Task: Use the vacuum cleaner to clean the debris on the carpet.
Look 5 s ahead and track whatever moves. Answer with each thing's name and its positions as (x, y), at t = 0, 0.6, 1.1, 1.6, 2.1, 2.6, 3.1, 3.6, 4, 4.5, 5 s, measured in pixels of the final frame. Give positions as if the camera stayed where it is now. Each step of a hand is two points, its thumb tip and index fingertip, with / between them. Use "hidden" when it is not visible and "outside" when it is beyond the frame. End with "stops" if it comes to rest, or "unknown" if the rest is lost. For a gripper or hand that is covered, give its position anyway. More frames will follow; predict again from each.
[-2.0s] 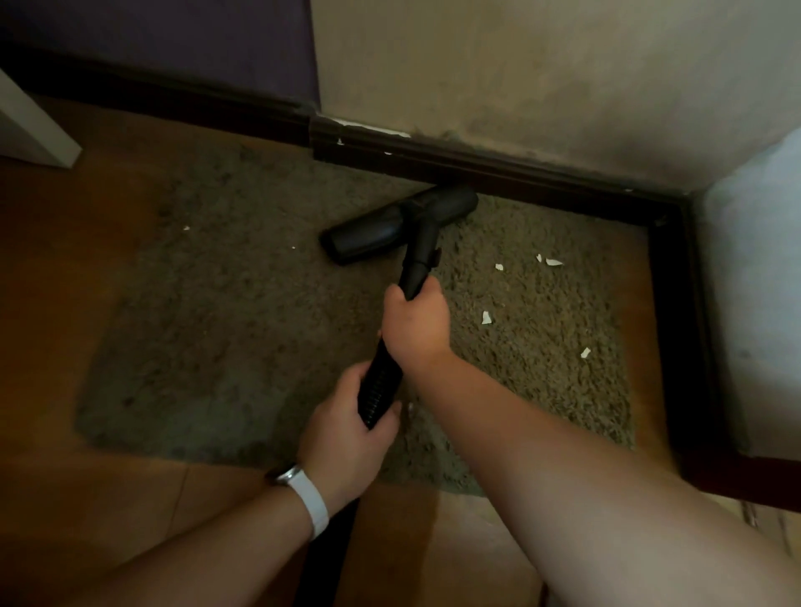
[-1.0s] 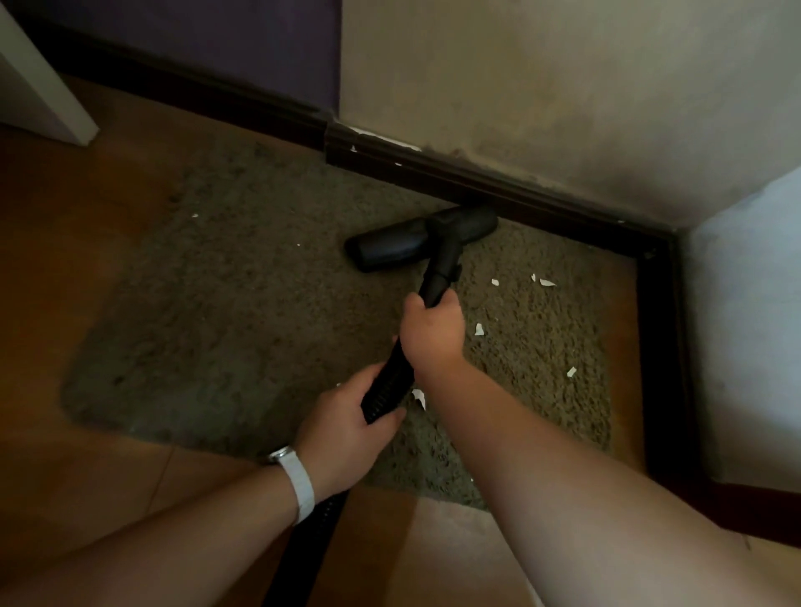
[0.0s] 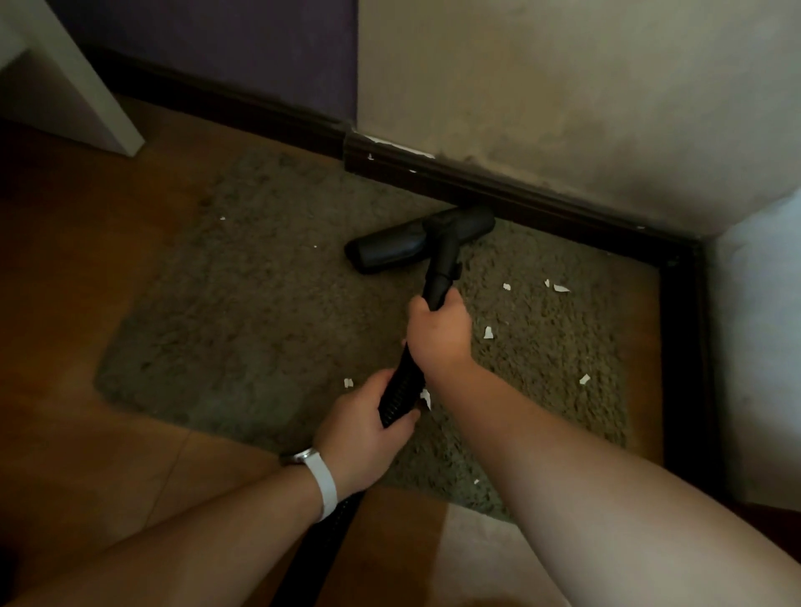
black vacuum nozzle with hose: (425, 237) (469, 291) (527, 267) (576, 287) (573, 322) (548, 282) (494, 322) (334, 335) (332, 364) (305, 380) (409, 376)
left hand: (418, 406)/(415, 374) (452, 494)/(453, 451) (483, 427)/(494, 395) (533, 453)/(534, 413) (518, 501)/(532, 458) (519, 456)/(525, 423) (485, 537)/(484, 496) (471, 530)/(440, 500) (512, 586)/(484, 547) (511, 567)/(490, 547) outside/(565, 568)
right hand: (413, 298)/(418, 300) (456, 365)/(459, 369) (501, 320)/(501, 322) (544, 349)/(546, 351) (536, 385)/(537, 387) (521, 343)/(524, 344) (481, 397)/(487, 398) (392, 434)/(403, 427) (417, 454)/(422, 441) (400, 449)/(412, 441) (495, 459)/(502, 453)

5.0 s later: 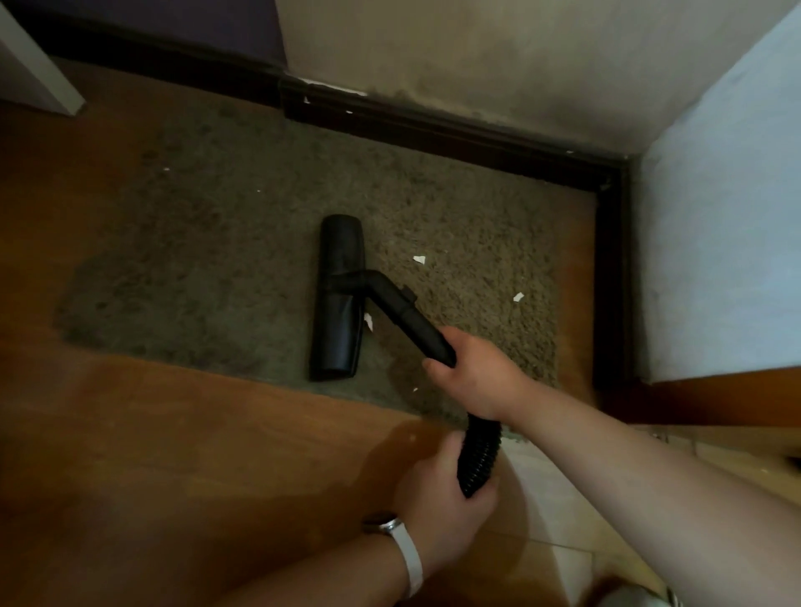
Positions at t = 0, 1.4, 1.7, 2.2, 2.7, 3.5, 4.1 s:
black vacuum nozzle with hose: (340, 290) (406, 274) (354, 258) (331, 312) (424, 314) (396, 269) (465, 285)
left hand: (499, 473)/(484, 444) (524, 492)/(516, 448) (490, 463)/(486, 409) (491, 498)/(479, 434) (557, 529)/(561, 469) (501, 474)/(502, 429) (515, 519)/(545, 470)
right hand: (423, 359)/(430, 355) (475, 361)/(479, 353) (431, 332)/(438, 328) (422, 370)/(432, 366) (507, 389)/(514, 379) (474, 344)/(476, 329) (530, 379)/(532, 356)

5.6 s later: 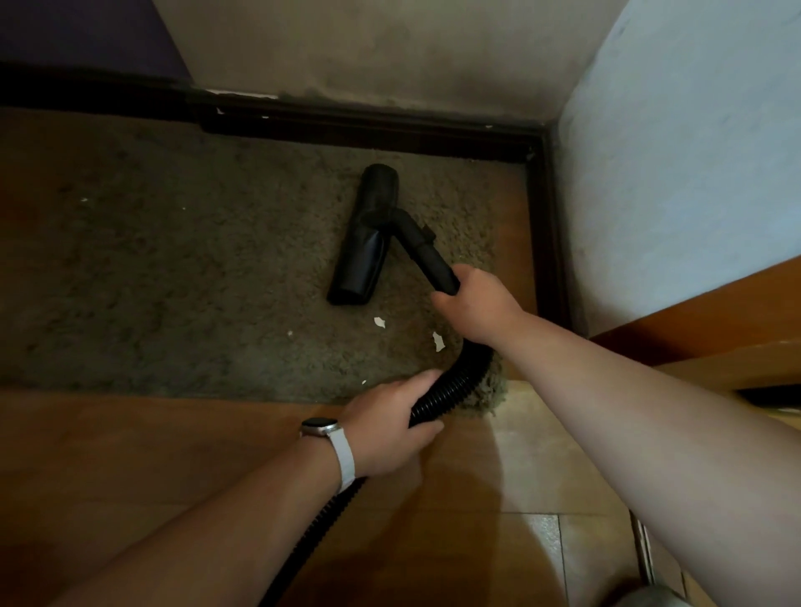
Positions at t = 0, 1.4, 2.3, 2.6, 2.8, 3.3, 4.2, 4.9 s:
black vacuum nozzle with hose: (369, 229) (463, 284) (381, 294) (359, 325) (397, 321) (358, 325) (460, 342) (447, 316)
left hand: (443, 417)/(453, 367) (489, 504)/(521, 457) (450, 500)/(478, 453) (451, 508)/(473, 465) (476, 520)/(503, 474) (460, 499)/(486, 451) (549, 537)/(584, 493) (528, 512)/(560, 464)
right hand: (433, 291)/(442, 288) (524, 378)/(531, 382) (462, 379)/(470, 371) (455, 396)/(460, 383) (489, 401)/(493, 385) (454, 389)/(457, 371) (564, 427)/(570, 418) (542, 395)/(549, 391)

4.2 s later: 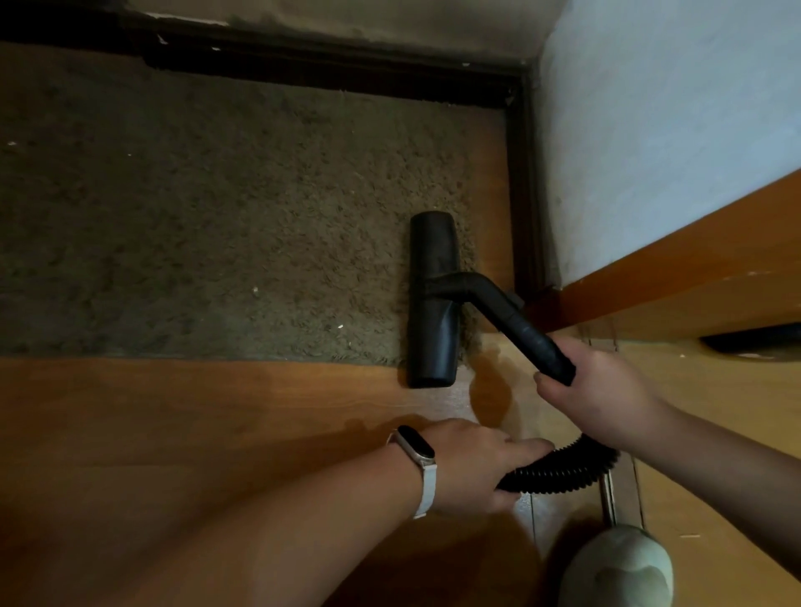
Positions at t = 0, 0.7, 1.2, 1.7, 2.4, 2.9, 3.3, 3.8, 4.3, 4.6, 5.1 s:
black vacuum nozzle with hose: (433, 294) (419, 266) (353, 297) (312, 311) (324, 330) (348, 319) (350, 303) (293, 239) (163, 180) outside outside
left hand: (518, 478)/(553, 436) (499, 456)/(530, 410) (467, 466)/(496, 420) (456, 454)/(476, 399) (464, 471)/(490, 418) (476, 480)/(501, 427) (473, 466)/(496, 412) (415, 427)/(435, 368) (340, 413)/(332, 382) (235, 432)/(213, 407) outside
right hand: (536, 375)/(542, 365) (515, 344)/(522, 339) (462, 361)/(465, 347) (434, 346)/(433, 324) (447, 370)/(438, 341) (465, 369)/(461, 346) (469, 351)/(475, 339) (409, 301)/(411, 294) (293, 264)/(304, 253) (146, 237)/(160, 225) outside

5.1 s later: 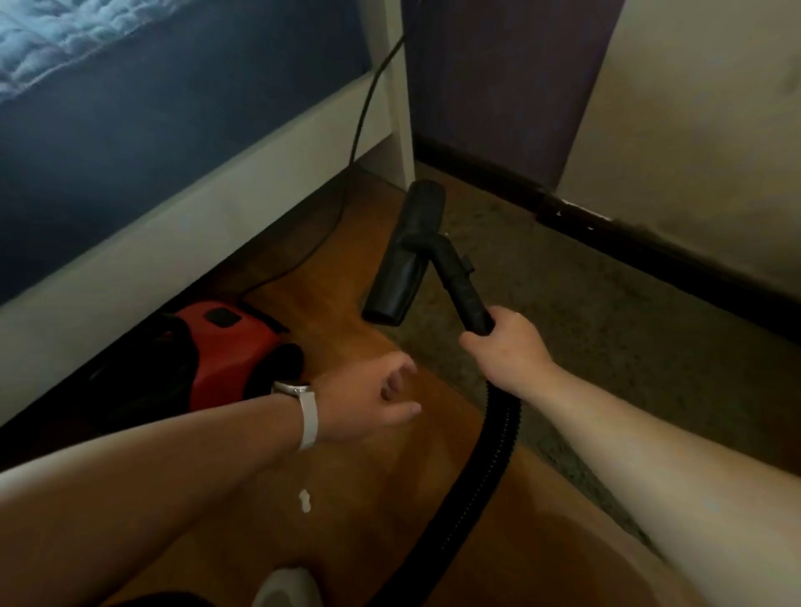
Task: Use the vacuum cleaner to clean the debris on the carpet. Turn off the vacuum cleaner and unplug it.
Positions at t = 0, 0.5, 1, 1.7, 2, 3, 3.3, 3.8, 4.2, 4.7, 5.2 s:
black vacuum nozzle with hose: (408, 249) (333, 258) (224, 276) (263, 268) (270, 266) (403, 223) (491, 193) (522, 174) (515, 105) outside outside
left hand: (418, 405)/(418, 366) (219, 340)/(218, 313) (158, 353)/(162, 332) (212, 367)/(217, 334) (206, 369)/(217, 323) (412, 374)/(421, 338) (509, 400)/(503, 370) (548, 358)/(540, 355) (546, 317)/(538, 302) (420, 73)/(412, 79) outside
right hand: (458, 333)/(465, 326) (398, 343)/(406, 333) (315, 344)/(314, 327) (341, 337)/(342, 321) (346, 334)/(351, 322) (448, 325)/(458, 321) (508, 298)/(518, 300) (522, 274)/(532, 270) (512, 221)/(525, 225) (403, 18)/(428, 52) outside

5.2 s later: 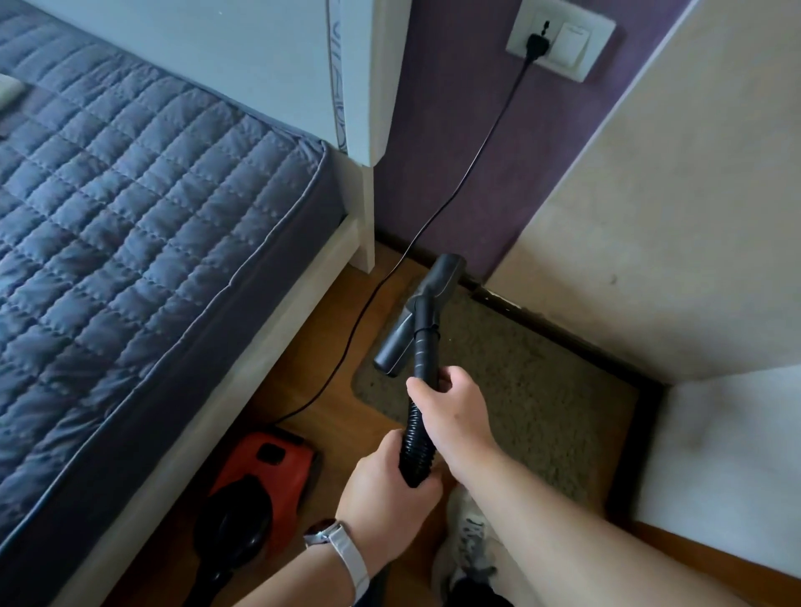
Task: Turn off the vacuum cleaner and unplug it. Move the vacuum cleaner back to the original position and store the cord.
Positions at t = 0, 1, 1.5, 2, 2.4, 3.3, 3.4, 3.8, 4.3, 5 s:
black vacuum nozzle with hose: (421, 312) (481, 205) (466, 193) (441, 204) (346, 281) (183, 507) (177, 521) (198, 562) (198, 591) outside
red canister vacuum cleaner: (253, 501) (253, 501) (253, 501) (253, 501) (253, 501) (253, 501) (253, 501) (256, 480) (268, 484) (258, 484)
black power plug with cord: (536, 48) (536, 48) (537, 47) (474, 89) (331, 182) (117, 504) (125, 523) (184, 547) (200, 544) (100, 568)
left hand: (436, 473)/(425, 460) (470, 316)/(461, 296) (456, 296)/(444, 264) (427, 307)/(419, 287) (343, 355)/(337, 324) (171, 604)/(169, 567) outside/(166, 594) outside outside outside
right hand: (410, 377)/(424, 374) (534, 72)/(534, 90) (527, 57)/(526, 90) (464, 122)/(474, 135) (338, 213)/(348, 231) (154, 501)/(170, 495) (152, 517)/(168, 507) (202, 534)/(200, 530) (218, 539)/(211, 529) (152, 576)/(155, 558)

